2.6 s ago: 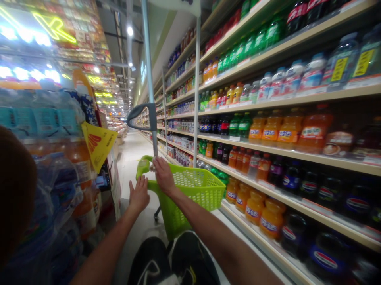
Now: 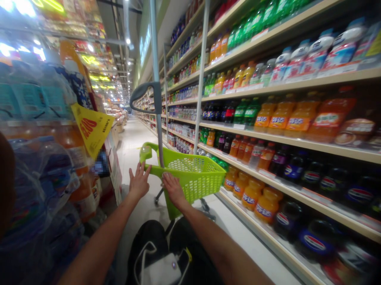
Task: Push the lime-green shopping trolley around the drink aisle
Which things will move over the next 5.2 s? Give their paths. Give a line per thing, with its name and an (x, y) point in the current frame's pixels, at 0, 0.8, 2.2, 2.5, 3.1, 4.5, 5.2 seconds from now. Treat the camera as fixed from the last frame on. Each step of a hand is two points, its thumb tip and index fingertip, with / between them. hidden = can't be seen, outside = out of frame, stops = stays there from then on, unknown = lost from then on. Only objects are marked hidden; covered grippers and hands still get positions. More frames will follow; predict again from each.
lime-green shopping trolley: (183, 177) (185, 177) (173, 174) (169, 174) (162, 174) (161, 176) (165, 174)
small crumpled white wipe: hidden (168, 180) (170, 166) (168, 165) (172, 165) (181, 163) (176, 160)
left hand: (146, 183)/(150, 166) (146, 181)/(149, 166) (157, 174)/(157, 161) (156, 172)/(154, 164) (159, 172)/(155, 162) (147, 177)/(148, 161) (157, 179)/(157, 162)
right hand: (166, 185)/(161, 178) (174, 184)/(167, 176) (173, 169)/(170, 162) (170, 168)/(168, 162) (174, 165)/(170, 162) (184, 163)/(180, 160) (180, 162)/(176, 155)

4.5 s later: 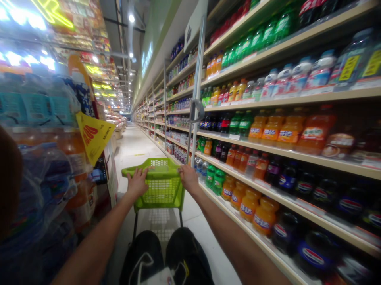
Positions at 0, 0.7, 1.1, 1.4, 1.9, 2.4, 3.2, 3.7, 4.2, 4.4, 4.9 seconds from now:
small crumpled white wipe: (179, 171) (174, 168) (180, 167) (170, 169) hidden hidden hidden (165, 173) (151, 172) (156, 176) (155, 172)
left hand: (145, 184)/(146, 169) (154, 187)/(155, 169) (153, 187)/(155, 169) (151, 187)/(154, 170) (151, 187)/(153, 169) (149, 185)/(152, 170) (158, 176)/(165, 161) (162, 174)/(167, 167) (147, 175)/(148, 168) (151, 177)/(155, 170) (149, 173)/(153, 166)
right hand: (182, 171)/(178, 168) (178, 170)/(174, 164) (182, 168)/(179, 164) (173, 170)/(168, 164) (174, 169)/(169, 164) (174, 170)/(168, 164) (162, 172)/(161, 159) (167, 180)/(164, 167) (168, 177)/(168, 169) (169, 178)/(168, 169) (170, 180)/(168, 171)

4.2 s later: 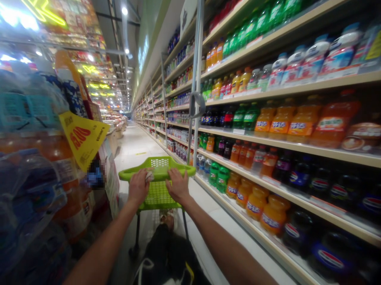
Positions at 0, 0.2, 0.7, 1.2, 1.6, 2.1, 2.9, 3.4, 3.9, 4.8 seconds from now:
lime-green shopping trolley: (158, 184) (158, 186) (158, 186) (159, 190) (159, 190) (159, 190) (162, 191) (161, 191) (163, 191) (164, 192)
small crumpled white wipe: (149, 177) (155, 180) (154, 176) (152, 175) (150, 175) (158, 175) (162, 178) (165, 178) (166, 177) (154, 179)
left hand: (145, 180)/(146, 172) (150, 182)/(153, 174) (147, 178)/(152, 170) (146, 177)/(151, 168) (145, 179)/(149, 170) (154, 178)/(158, 170) (155, 181)/(161, 173) (159, 181)/(165, 173) (160, 180)/(165, 172) (155, 191)/(153, 176)
right hand: (167, 181)/(167, 172) (169, 182)/(167, 173) (170, 185)/(168, 174) (174, 188)/(172, 176) (173, 189)/(171, 176) (173, 190)/(171, 176) (177, 191)/(173, 177) (176, 191)/(172, 177) (178, 189)/(174, 175) (159, 183)/(153, 176)

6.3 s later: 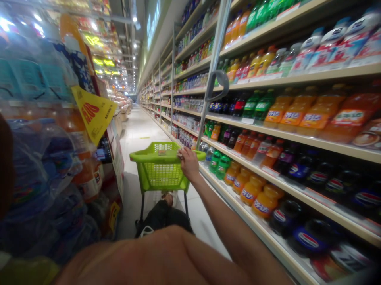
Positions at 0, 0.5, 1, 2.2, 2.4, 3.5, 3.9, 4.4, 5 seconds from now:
small crumpled white wipe: (180, 155) (181, 155) (180, 156) (191, 154) (188, 155) (190, 154) (199, 150) (182, 155) (177, 157)
right hand: (182, 156)/(178, 151) (182, 156)/(178, 151) (182, 157)/(178, 151) (193, 155)/(190, 150) (191, 156)/(188, 149) (193, 157)/(188, 152) (200, 151)/(194, 149) (183, 156)/(178, 151) (180, 161)/(175, 153)

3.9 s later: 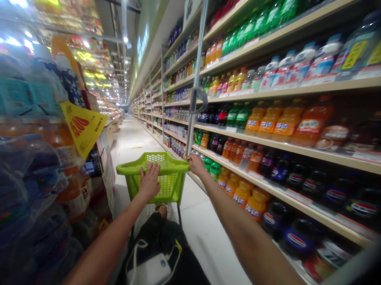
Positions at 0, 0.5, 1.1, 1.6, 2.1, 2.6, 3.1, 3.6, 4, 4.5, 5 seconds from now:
small crumpled white wipe: (189, 159) (173, 165) (168, 167) (158, 169) (154, 169) (157, 167) (158, 169) (143, 170) (152, 171) (139, 171) (139, 171)
left hand: (157, 182)/(159, 166) (153, 180)/(152, 163) (148, 183)/(148, 166) (142, 183)/(142, 167) (141, 185)/(141, 168) (143, 183)/(142, 167) (161, 171)/(160, 161) (143, 170)/(145, 162) (148, 174)/(154, 166) (136, 173)/(139, 165) (136, 173)/(140, 166)
right hand: (190, 160)/(184, 159) (174, 165)/(169, 161) (171, 170)/(166, 163) (162, 174)/(156, 167) (159, 176)/(152, 169) (161, 173)/(156, 164) (164, 173)/(164, 158) (169, 177)/(165, 164) (168, 178)/(164, 166) stops

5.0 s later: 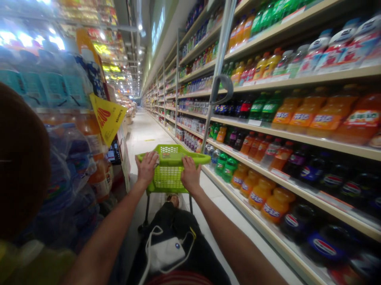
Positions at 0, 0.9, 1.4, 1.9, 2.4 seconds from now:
small crumpled white wipe: (157, 161) (167, 162) (178, 164) (166, 160) (169, 161)
left hand: (154, 162)/(158, 156) (162, 164)/(168, 157) (174, 165)/(180, 159) (162, 162)/(167, 155) (168, 162)/(172, 155)

